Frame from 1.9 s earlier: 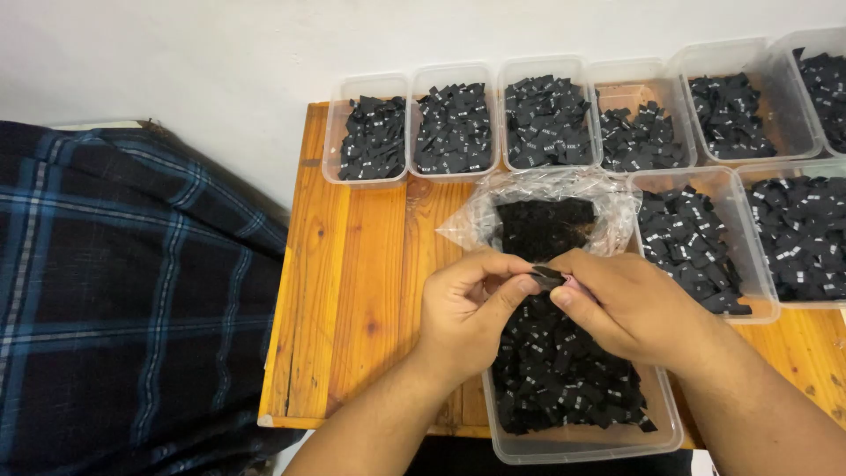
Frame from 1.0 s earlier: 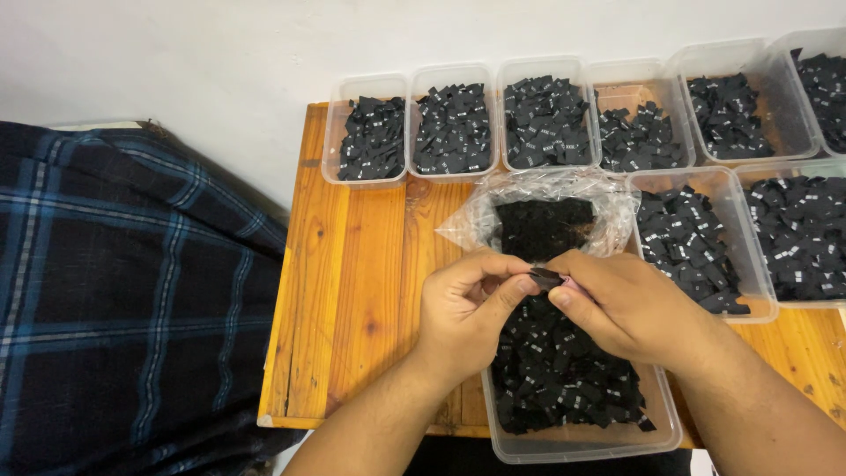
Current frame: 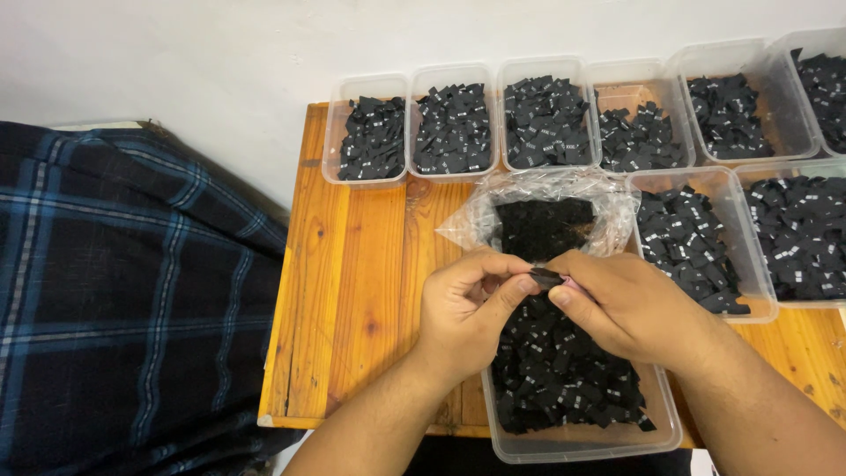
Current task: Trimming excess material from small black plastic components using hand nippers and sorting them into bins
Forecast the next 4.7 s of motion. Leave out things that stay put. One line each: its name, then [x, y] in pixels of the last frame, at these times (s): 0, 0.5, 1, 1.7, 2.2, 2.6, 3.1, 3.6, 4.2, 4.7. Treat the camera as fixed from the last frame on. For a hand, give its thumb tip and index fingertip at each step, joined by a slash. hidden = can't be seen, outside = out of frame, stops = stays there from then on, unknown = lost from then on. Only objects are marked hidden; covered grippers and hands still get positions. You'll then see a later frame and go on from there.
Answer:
pink-handled thread nippers: [566, 280] [566, 279] [566, 280] [566, 279] [567, 281] [570, 284] [569, 284] [569, 284] [597, 275] [602, 283]
small black size label: [541, 280] [541, 280] [540, 280] [542, 280] [540, 281] [540, 282] [539, 282] [539, 283] [560, 274] [551, 279]
left hand: [533, 280]/[533, 273] [532, 280]/[531, 273] [534, 281]/[533, 273] [535, 280]/[534, 273] [531, 277]/[531, 274] [531, 278]/[531, 273] [533, 278]/[532, 276] [533, 277]/[533, 276] [543, 282]/[550, 276] [547, 289]/[552, 264]
right hand: [558, 294]/[547, 283] [560, 292]/[549, 287] [557, 294]/[547, 282] [559, 293]/[548, 285] [558, 294]/[546, 282] [554, 299]/[547, 282] [554, 297]/[547, 283] [552, 297]/[546, 282] [564, 286]/[569, 261] [561, 287]/[565, 273]

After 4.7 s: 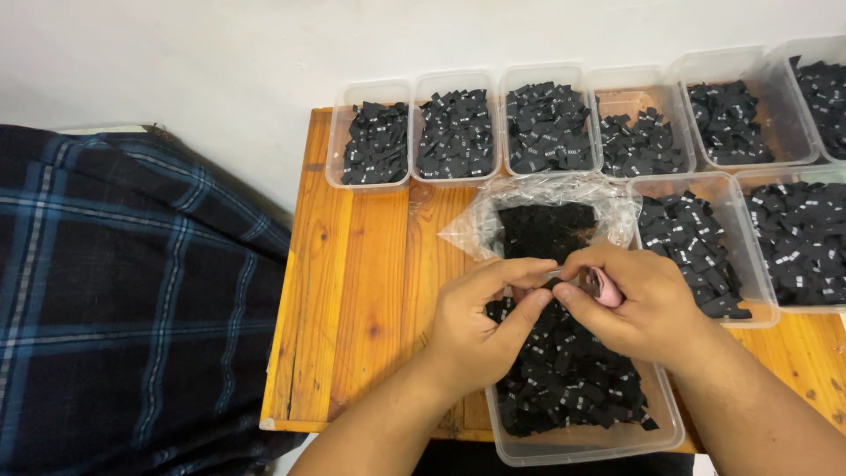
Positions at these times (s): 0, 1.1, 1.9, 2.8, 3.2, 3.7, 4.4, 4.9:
pink-handled thread nippers: [603, 286] [661, 235] [634, 257] [637, 237] [637, 241] [634, 242] [617, 277] [643, 277]
small black size label: [553, 282] [522, 269] [447, 162] hidden hidden hidden hidden hidden
small black size label: hidden hidden hidden hidden hidden hidden [560, 308] [581, 287]
left hand: [548, 291]/[554, 266] [526, 273]/[529, 263] [461, 155]/[466, 151] [512, 320]/[521, 317] [522, 313]/[523, 318] [526, 315]/[530, 317] [547, 314]/[556, 315] [572, 298]/[571, 285]
right hand: [562, 290]/[566, 276] [612, 237]/[614, 237] [592, 259]/[587, 242] [608, 228]/[596, 230] [605, 233]/[595, 234] [600, 238]/[592, 237] [577, 293]/[570, 278] [594, 290]/[594, 288]

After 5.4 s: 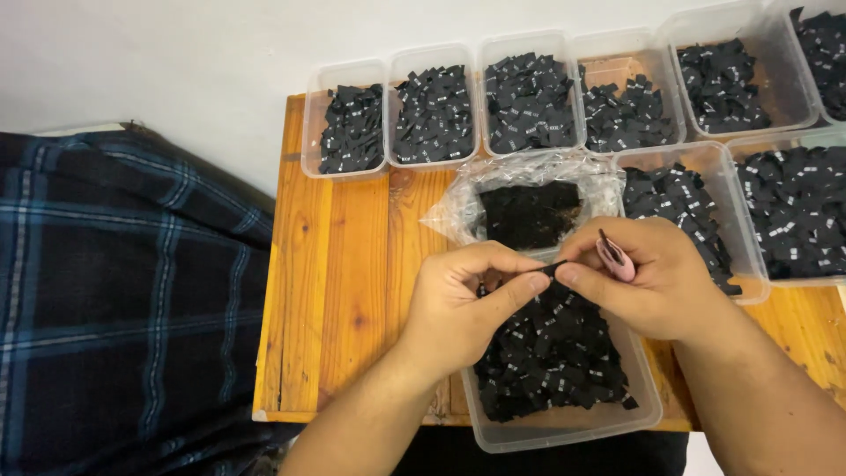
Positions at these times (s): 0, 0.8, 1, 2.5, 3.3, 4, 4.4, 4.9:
pink-handled thread nippers: [615, 257] [604, 259] [610, 257] [553, 262] [549, 266] stops
small black size label: [550, 270] [544, 270] [546, 272] [521, 254] [522, 258] stops
left hand: [545, 280]/[545, 270] [534, 276]/[533, 268] [536, 278]/[533, 273] [511, 258]/[516, 255] [515, 264]/[521, 259] stops
right hand: [561, 271]/[568, 273] [554, 274]/[556, 277] [560, 272]/[557, 273] [550, 277]/[540, 269] [547, 280]/[537, 274] [550, 277]/[552, 284] [546, 283]/[534, 273] [546, 284]/[538, 275]

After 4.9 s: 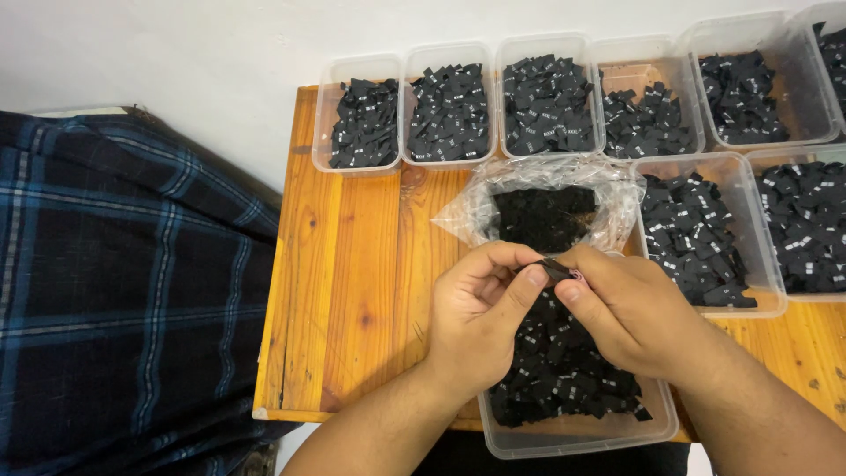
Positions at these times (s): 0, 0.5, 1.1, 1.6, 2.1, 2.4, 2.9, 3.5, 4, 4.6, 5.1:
pink-handled thread nippers: [567, 272] [571, 269] [569, 273] [569, 271] [568, 274] [569, 274] [572, 271] [624, 280] [626, 277] [621, 274] [620, 272]
small black size label: [545, 266] [547, 264] [548, 269] [550, 269] [547, 270] [548, 270] [550, 270] [567, 279] [563, 283] [554, 275] [546, 273]
left hand: [541, 271]/[544, 266] [540, 274]/[542, 264] [543, 276]/[546, 268] [544, 276]/[547, 266] [543, 278]/[547, 267] [544, 278]/[545, 267] [545, 279]/[549, 267] [559, 287]/[559, 273] [569, 292]/[568, 278] [559, 285]/[553, 278] [547, 278]/[543, 274]
right hand: [566, 289]/[555, 280] [570, 281]/[573, 291] [568, 290]/[553, 280] [570, 282]/[572, 295] [567, 291]/[552, 279] [567, 290]/[562, 288] [572, 285]/[571, 292] [582, 285]/[568, 263] [579, 281]/[584, 281] [573, 282]/[575, 272] [577, 278]/[574, 269]

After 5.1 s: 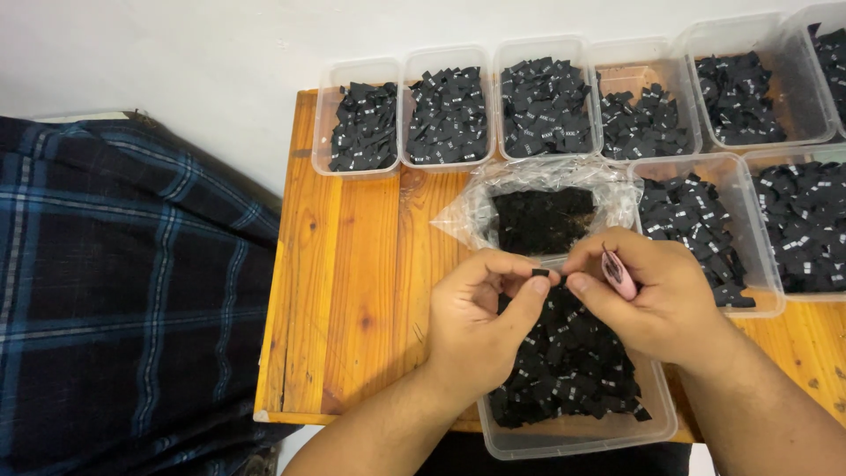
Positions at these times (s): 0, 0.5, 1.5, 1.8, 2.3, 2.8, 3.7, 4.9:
pink-handled thread nippers: [617, 272] [624, 275] [622, 270] [624, 262] [573, 266] [562, 274] [563, 276] [568, 270]
small black size label: [543, 274] [563, 278] [567, 278] [567, 281] [548, 266] stops
left hand: [544, 279]/[541, 275] [562, 289]/[562, 275] [563, 286]/[562, 278] [562, 289]/[561, 279] [538, 271]/[544, 263] stops
right hand: [575, 279]/[571, 270] [572, 284]/[575, 276] [579, 281]/[579, 283] [584, 281]/[581, 287] [575, 283]/[556, 273] [563, 294]/[548, 281] [563, 293]/[552, 286] [571, 284]/[562, 288]

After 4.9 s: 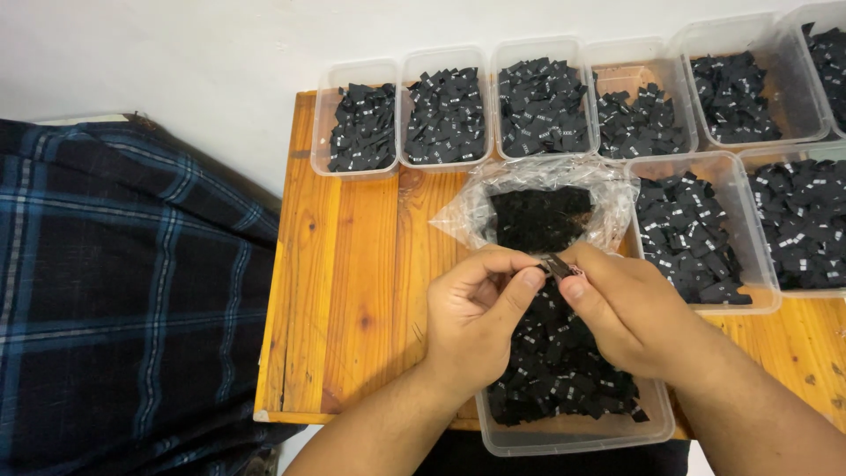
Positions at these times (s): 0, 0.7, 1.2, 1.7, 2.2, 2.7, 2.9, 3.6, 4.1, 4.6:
pink-handled thread nippers: [566, 268] [562, 275] [561, 274] [561, 276] [560, 277] [562, 277] [572, 266] [619, 265] [627, 257] [587, 245]
small black size label: [545, 267] [542, 268] [541, 271] [542, 272] [540, 273] [542, 272] [542, 266] [552, 262] [556, 264] [417, 152]
left hand: [536, 274]/[540, 266] [535, 275]/[537, 269] [535, 276]/[535, 270] [537, 278]/[537, 275] [537, 277]/[535, 277] [537, 277]/[536, 277] [535, 274]/[538, 263] [547, 280]/[544, 249] [544, 278]/[541, 264] [434, 144]/[440, 137]
right hand: [569, 283]/[560, 287] [560, 289]/[561, 293] [561, 291]/[563, 295] [562, 290]/[563, 296] [559, 292]/[574, 303] [560, 289]/[580, 305] [574, 277]/[572, 284] [576, 272]/[577, 266] [597, 272]/[585, 230] [580, 262]/[582, 221]

